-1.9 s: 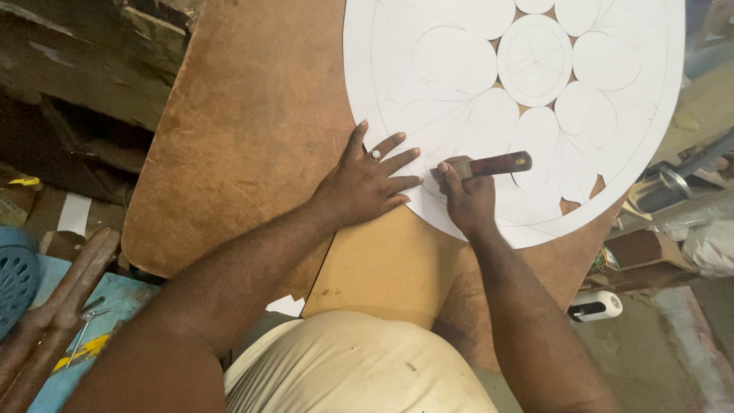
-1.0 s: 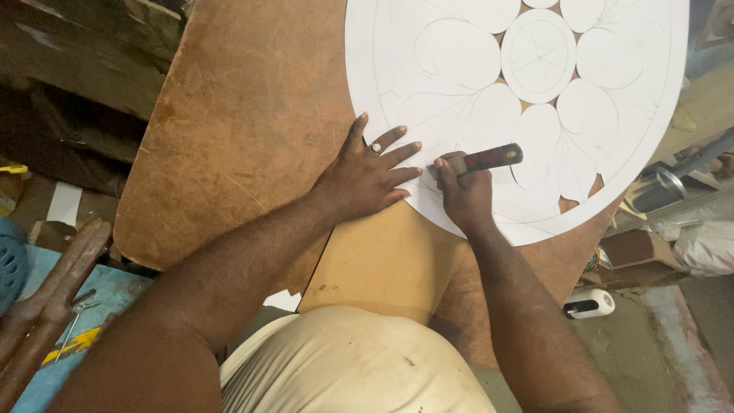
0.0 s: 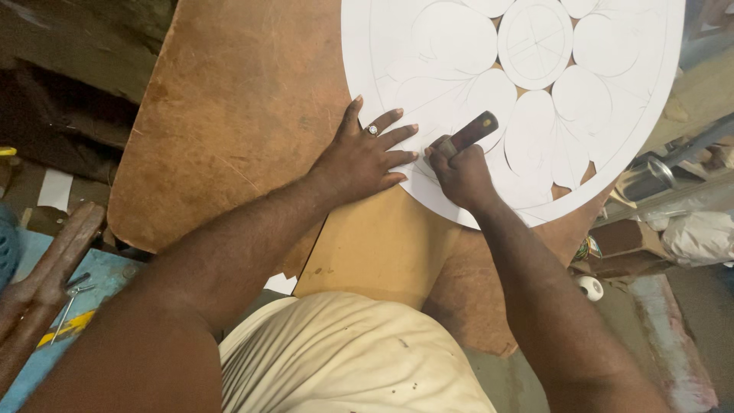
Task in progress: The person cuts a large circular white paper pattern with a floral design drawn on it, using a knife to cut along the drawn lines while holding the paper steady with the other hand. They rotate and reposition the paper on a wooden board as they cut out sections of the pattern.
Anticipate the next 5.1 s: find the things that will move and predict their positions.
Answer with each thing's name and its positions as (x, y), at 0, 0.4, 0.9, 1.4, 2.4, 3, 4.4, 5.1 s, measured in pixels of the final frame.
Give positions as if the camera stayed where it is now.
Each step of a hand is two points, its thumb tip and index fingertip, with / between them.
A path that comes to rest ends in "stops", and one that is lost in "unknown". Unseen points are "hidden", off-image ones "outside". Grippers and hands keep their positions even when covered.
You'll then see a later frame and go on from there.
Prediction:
round white paper floral pattern: (534, 42) (536, 40) (510, 38) (456, 7) (452, 28) (453, 28) (448, 61) (449, 58)
knife with reddish handle: (463, 138) (489, 148) (555, 254) (587, 208) (490, 170) (489, 169) (492, 163) (490, 170)
left hand: (402, 183)/(410, 154) (403, 182)/(411, 156) (402, 201)/(418, 167) (412, 215)/(425, 176) (416, 186)/(430, 150) (415, 180)/(427, 146) stops
right hand: (430, 150)/(433, 157) (443, 147)/(441, 154) (543, 220)/(531, 214) (577, 177)/(560, 171) (455, 159)/(448, 164) (455, 158)/(448, 163) (452, 159)/(446, 165) (449, 165)/(443, 175)

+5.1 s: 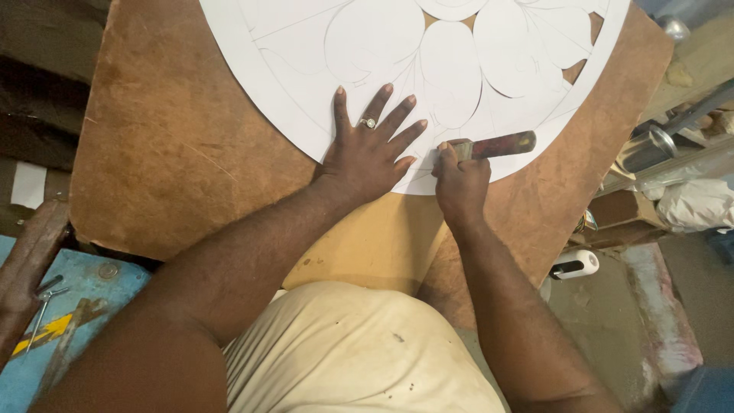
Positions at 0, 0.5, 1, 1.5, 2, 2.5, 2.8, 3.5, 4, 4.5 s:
round white paper floral pattern: (442, 23) (442, 22) (444, 22) outside outside (482, 6) (485, 8) (506, 11) (514, 36) (534, 84)
knife with reddish handle: (487, 148) (485, 153) (483, 158) (479, 165) (549, 208) (546, 223) (546, 224) (514, 230) (491, 242) (456, 253)
left hand: (411, 160)/(421, 121) (411, 161)/(422, 120) (410, 161)/(420, 121) (410, 162)/(422, 122) (404, 180)/(423, 142) (393, 208)/(417, 177) (393, 211)/(415, 179) (363, 175)/(390, 153) (401, 188)/(409, 142) (395, 190)/(417, 156)
right hand: (444, 144)/(437, 154) (443, 150)/(432, 169) (440, 153)/(429, 173) (441, 159)/(433, 166) (534, 181)/(518, 177) (528, 199)/(510, 193) (525, 202)/(508, 196) (491, 213)/(475, 214) (468, 229)/(452, 229) (438, 252)/(422, 254)

